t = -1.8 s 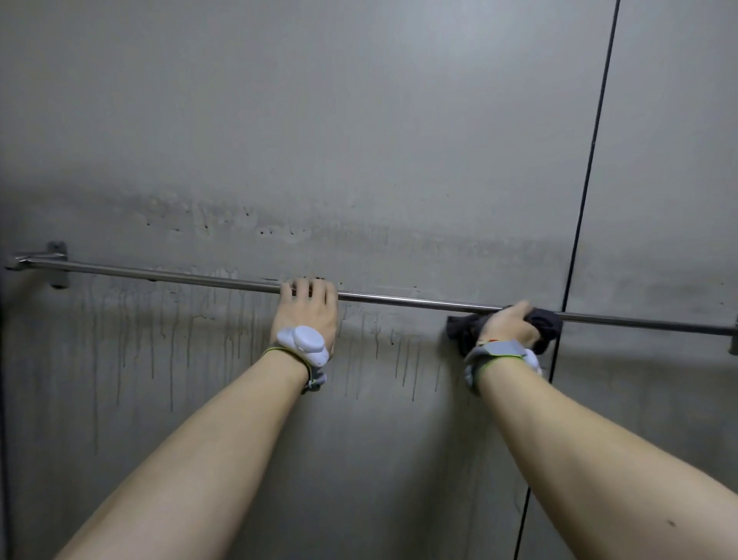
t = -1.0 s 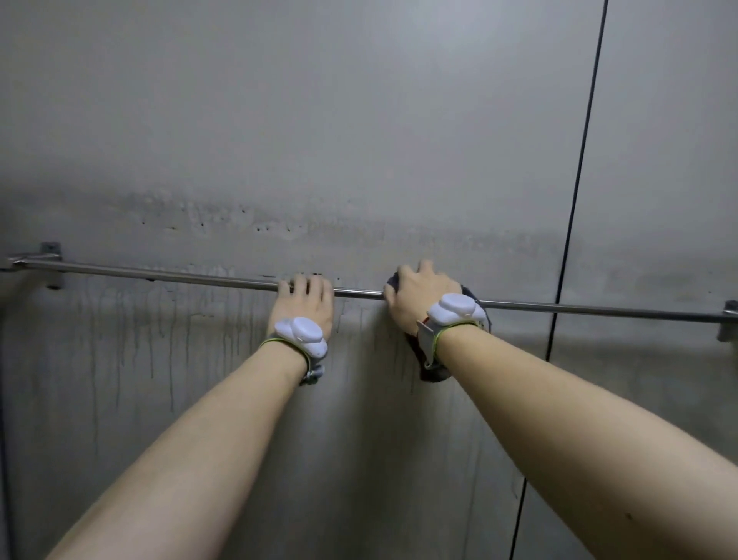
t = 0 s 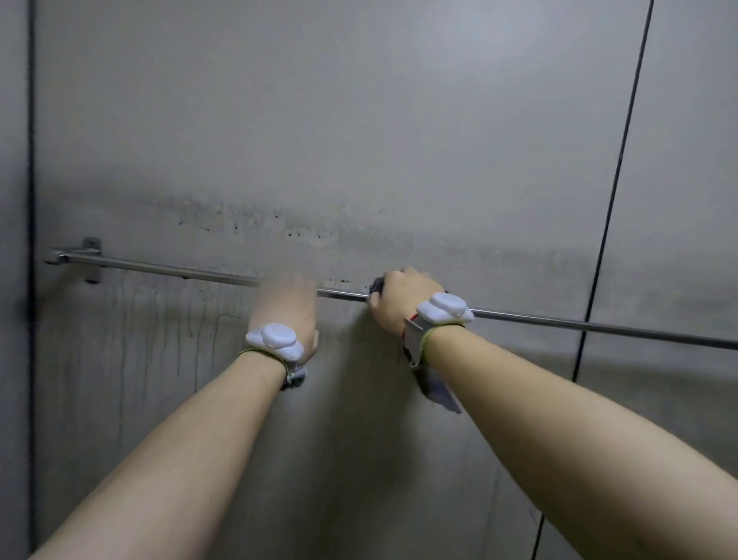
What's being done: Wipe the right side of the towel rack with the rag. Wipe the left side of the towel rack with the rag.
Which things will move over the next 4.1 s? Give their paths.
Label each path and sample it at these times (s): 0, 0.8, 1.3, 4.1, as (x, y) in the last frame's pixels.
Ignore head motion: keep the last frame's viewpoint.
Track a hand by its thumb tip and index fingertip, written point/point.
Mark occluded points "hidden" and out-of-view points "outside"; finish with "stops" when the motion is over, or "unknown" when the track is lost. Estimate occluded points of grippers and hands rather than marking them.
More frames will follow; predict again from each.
dark gray rag: (413, 335) (329, 319) (273, 278) (108, 260)
left hand: (312, 328)/(307, 286) (330, 312)/(340, 275) (267, 271)/(252, 257) (141, 271)/(113, 264)
right hand: (378, 293)/(389, 304) (362, 226)/(357, 201) (327, 223)/(337, 180) (258, 206)/(255, 167)

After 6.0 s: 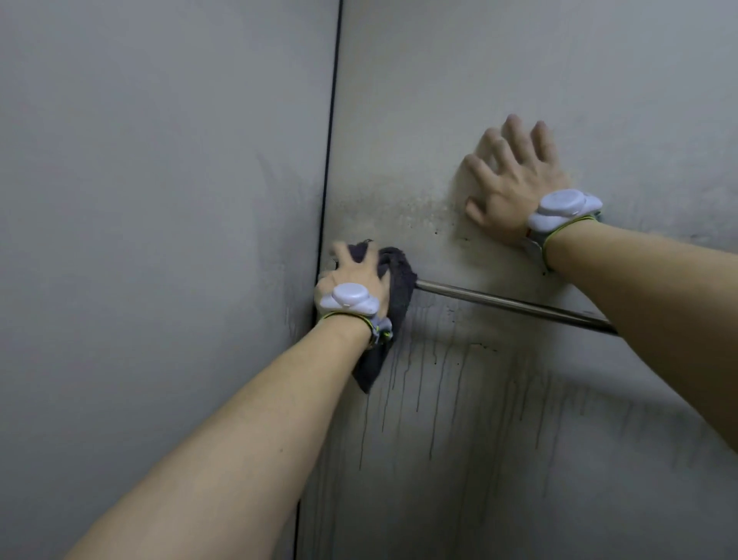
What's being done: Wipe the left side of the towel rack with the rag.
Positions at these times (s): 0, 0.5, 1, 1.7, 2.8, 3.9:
dark gray rag: (383, 293) (366, 258) (458, 283) (478, 309) (339, 258) (333, 314)
left hand: (389, 262)/(371, 240) (371, 254)/(348, 246) (470, 281)/(461, 270) (476, 286)/(467, 281) (326, 244)/(324, 254) (329, 309)/(323, 294)
right hand: (472, 200)/(482, 157) (471, 202)/(480, 159) (473, 205)/(483, 160) (472, 205)/(481, 159) (441, 200)/(453, 157) (442, 192)/(456, 154)

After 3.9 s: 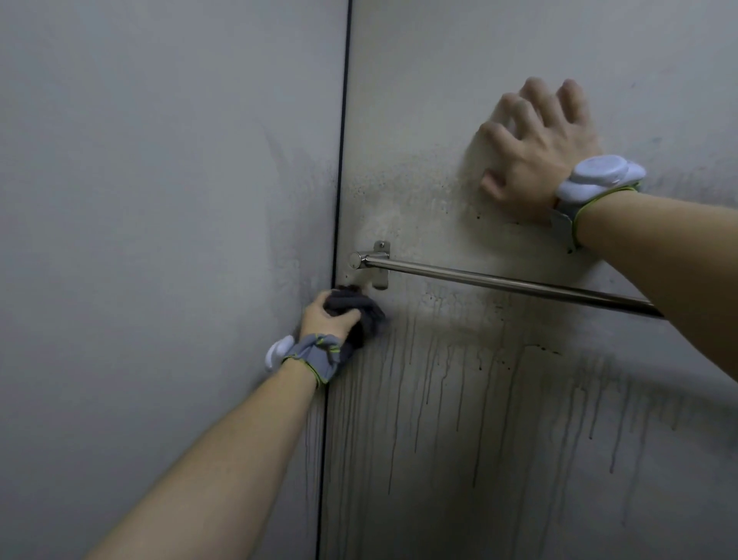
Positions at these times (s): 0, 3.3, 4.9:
dark gray rag: (355, 314) hidden (394, 318)
right hand: (490, 168)/(503, 123) (491, 170)/(502, 126) (379, 323)/(400, 308)

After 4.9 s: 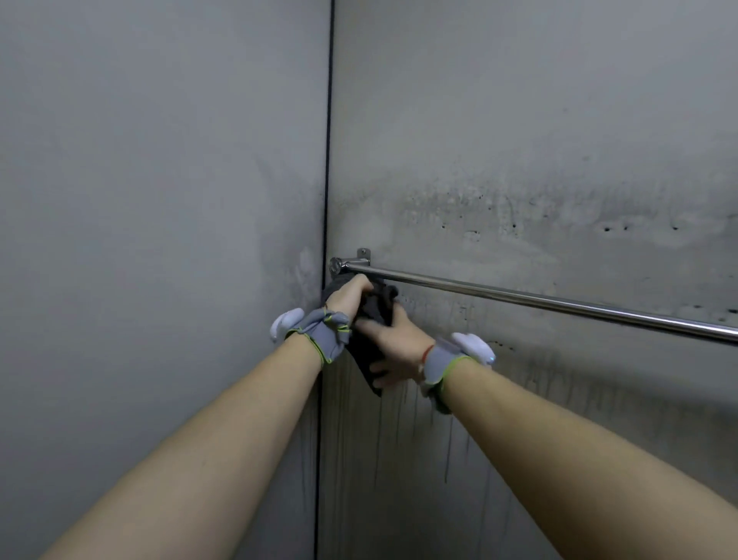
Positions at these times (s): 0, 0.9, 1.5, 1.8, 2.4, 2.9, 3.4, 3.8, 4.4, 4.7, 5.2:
dark gray rag: (370, 318) (340, 313) (327, 335) (356, 300) (350, 333) (360, 253) (354, 251) (367, 242) (363, 250) (360, 257) (467, 290)
left hand: (371, 287)/(377, 298) (330, 275)/(323, 263) (332, 277)/(339, 270) (334, 277)/(340, 267) (329, 282)/(339, 267) (331, 272)/(337, 267) (329, 280)/(332, 270) (325, 281)/(337, 267) (308, 274)/(320, 249) (346, 278)/(348, 249) (443, 301)/(438, 261)
right hand: (355, 322)/(379, 309) (335, 311)/(350, 296) (331, 327)/(341, 312) (346, 306)/(358, 295) (338, 341)/(342, 329) (362, 215)/(363, 220) (335, 231)/(346, 231) (373, 220)/(372, 208) (360, 226)/(361, 223) (355, 271)/(359, 243) (453, 295)/(456, 263)

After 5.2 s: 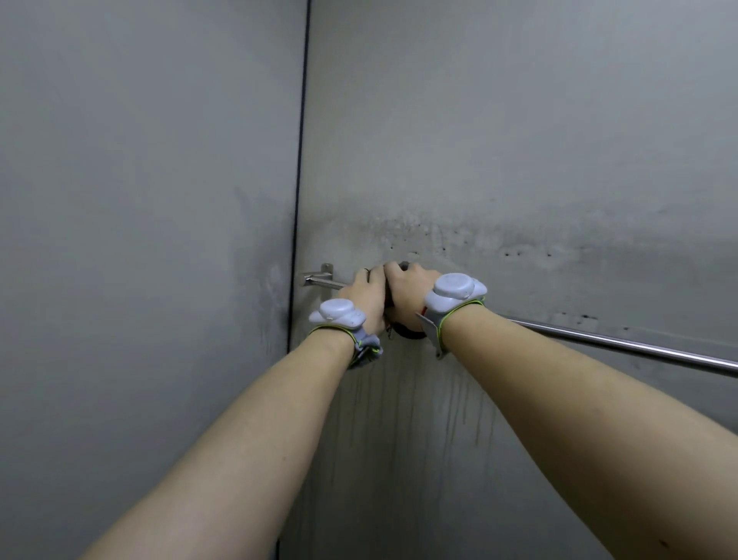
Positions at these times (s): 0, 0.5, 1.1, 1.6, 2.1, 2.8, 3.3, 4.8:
dark gray rag: (399, 300) (512, 309) (368, 291) (328, 286) (405, 306) outside outside outside
left hand: (379, 308)/(377, 276) (490, 320)/(495, 277) (342, 294)/(348, 273) (302, 282)/(305, 254) (382, 313)/(387, 265) outside outside outside
right hand: (387, 304)/(391, 278) (509, 338)/(513, 304) (364, 289)/(363, 272) (322, 280)/(325, 261) (404, 310)/(402, 281) outside outside outside

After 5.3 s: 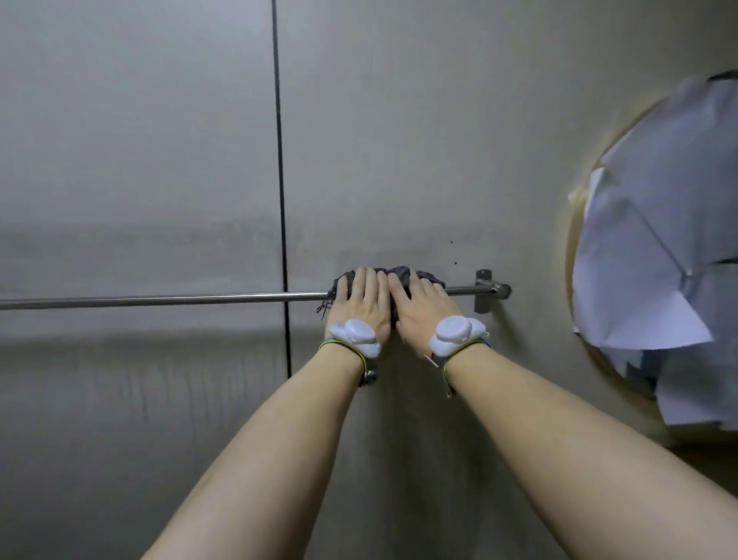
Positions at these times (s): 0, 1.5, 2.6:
dark gray rag: (389, 289) (21, 301) (143, 406)
left hand: (385, 311)/(380, 266) outside/(5, 290) (108, 384)/(163, 361)
right hand: (401, 306)/(392, 270) (34, 321)/(37, 286) (220, 279)/(215, 283)

